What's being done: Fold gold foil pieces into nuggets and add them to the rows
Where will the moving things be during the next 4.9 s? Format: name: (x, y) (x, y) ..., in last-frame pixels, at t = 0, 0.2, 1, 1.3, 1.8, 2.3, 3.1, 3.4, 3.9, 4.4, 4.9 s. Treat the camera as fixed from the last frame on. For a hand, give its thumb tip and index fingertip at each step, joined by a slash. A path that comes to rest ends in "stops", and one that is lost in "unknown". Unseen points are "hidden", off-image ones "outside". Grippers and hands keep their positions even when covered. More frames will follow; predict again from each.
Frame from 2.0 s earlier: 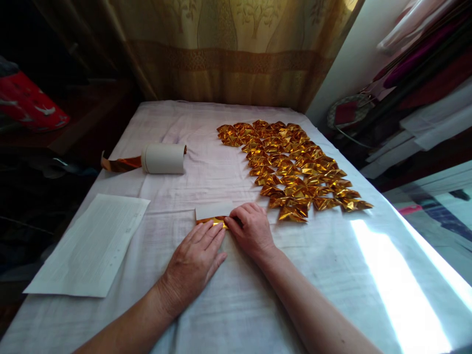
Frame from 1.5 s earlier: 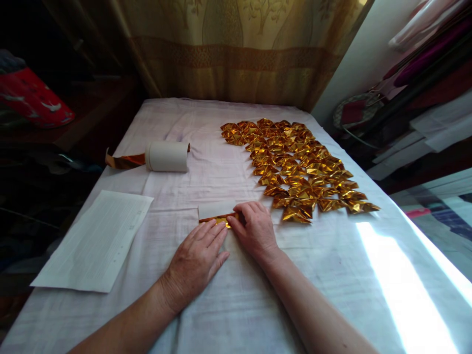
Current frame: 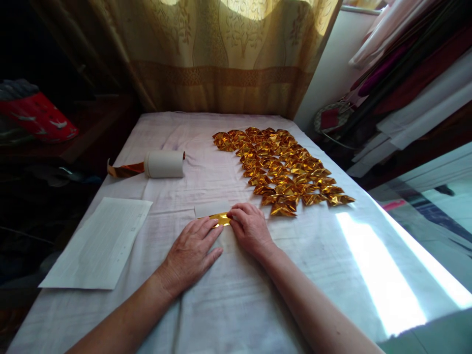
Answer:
left hand: (219, 246)/(222, 228) (205, 251)/(209, 230) (197, 248)/(203, 230) (195, 247)/(202, 231) (218, 243)/(220, 235) (216, 232)/(214, 229) (214, 223)/(211, 226) (215, 222)/(210, 225) (213, 223)/(208, 225) (213, 222)/(210, 223) (210, 221)/(210, 222)
right hand: (232, 219)/(227, 217) (232, 219)/(227, 217) (205, 246)/(202, 222) (225, 243)/(224, 218) (225, 230)/(217, 227) (224, 230)/(216, 226) (222, 222)/(222, 227) stops

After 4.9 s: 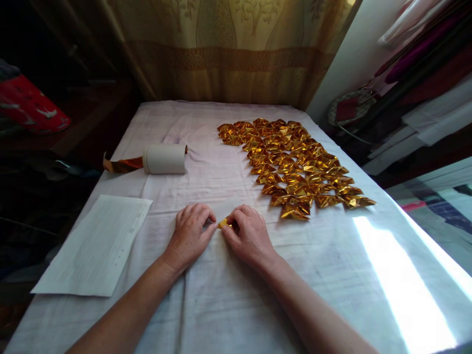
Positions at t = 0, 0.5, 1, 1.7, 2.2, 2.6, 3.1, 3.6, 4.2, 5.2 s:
left hand: (214, 222)/(213, 223) (215, 225)/(222, 224) (225, 231)/(224, 226) (219, 231)/(218, 224) (215, 232)/(219, 227) (221, 236)/(224, 228) (221, 237)/(226, 227) stops
right hand: (227, 224)/(228, 227) (235, 225)/(229, 228) (248, 227)/(234, 219) (243, 233)/(229, 226) (234, 228)/(228, 229) (234, 224)/(233, 227) (231, 219)/(237, 223) (231, 219)/(237, 223) (235, 217)/(238, 222) (231, 222)/(236, 222)

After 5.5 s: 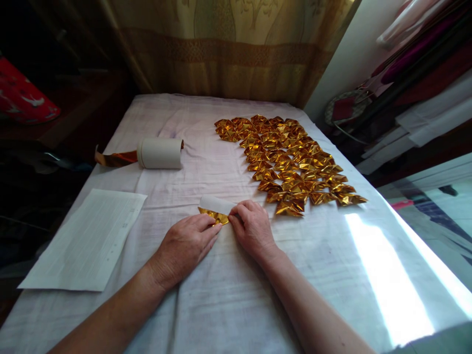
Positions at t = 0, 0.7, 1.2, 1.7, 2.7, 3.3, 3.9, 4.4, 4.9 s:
left hand: (217, 234)/(221, 229) (215, 238)/(220, 232) (205, 222)/(208, 221) (208, 227)/(208, 219) (210, 225)/(208, 226) (206, 219)/(206, 215) (207, 217)/(202, 219) (206, 217)/(201, 220) (219, 243)/(224, 218)
right hand: (230, 216)/(230, 218) (228, 215)/(227, 216) (222, 222)/(223, 221) (220, 229)/(223, 221) (228, 219)/(228, 222) (228, 214)/(231, 217) (229, 213)/(226, 212) (220, 233)/(222, 208) unknown

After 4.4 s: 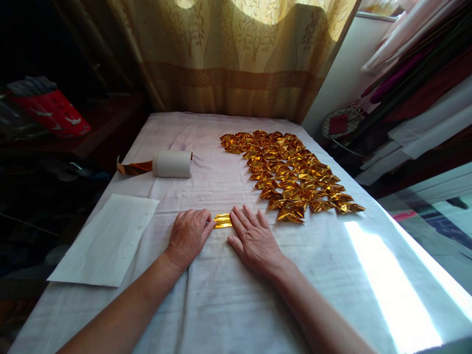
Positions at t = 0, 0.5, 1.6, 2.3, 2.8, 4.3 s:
gold foil piece with white backing: (221, 220) (225, 220) (226, 220) (232, 223) (225, 220) (224, 221)
left hand: (212, 222)/(208, 224) (225, 246)/(229, 223) (221, 225)/(221, 218) (225, 229)/(232, 226) (213, 223)/(220, 225) (225, 233)/(222, 231)

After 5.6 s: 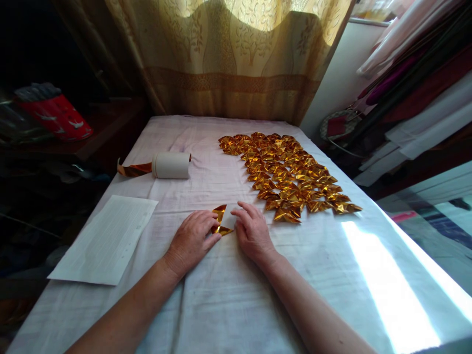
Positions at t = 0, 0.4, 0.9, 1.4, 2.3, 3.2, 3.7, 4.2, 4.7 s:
left hand: (218, 234)/(219, 230) (212, 231)/(217, 222) (205, 223)/(210, 225) (221, 233)/(218, 231) (226, 231)/(217, 229) (223, 229)/(217, 229) stops
right hand: (241, 222)/(231, 215) (245, 224)/(233, 211) (235, 224)/(230, 224) (233, 227)/(229, 227) (230, 223)/(230, 225) (229, 225)/(229, 220) stops

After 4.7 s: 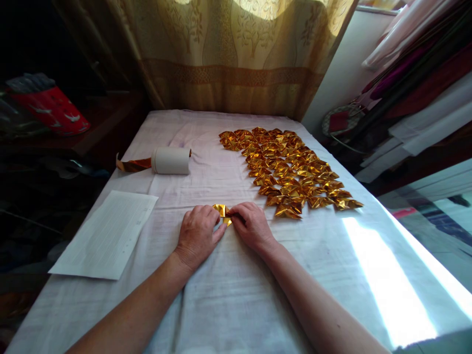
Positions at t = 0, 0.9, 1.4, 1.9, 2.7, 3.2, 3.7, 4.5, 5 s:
left hand: (222, 224)/(217, 224) (197, 225)/(205, 223) (208, 227)/(211, 223) (212, 223)/(210, 218) (209, 215)/(209, 212) (212, 215)/(214, 213) (212, 218)/(215, 213) (212, 226)/(216, 209) (214, 221)/(213, 220)
right hand: (232, 218)/(227, 216) (228, 220)/(227, 221) (225, 232)/(222, 222) (222, 227)/(221, 221) (231, 214)/(230, 215) (227, 217)/(222, 206) (227, 227)/(228, 206) (226, 227)/(227, 206) (226, 221)/(223, 221)

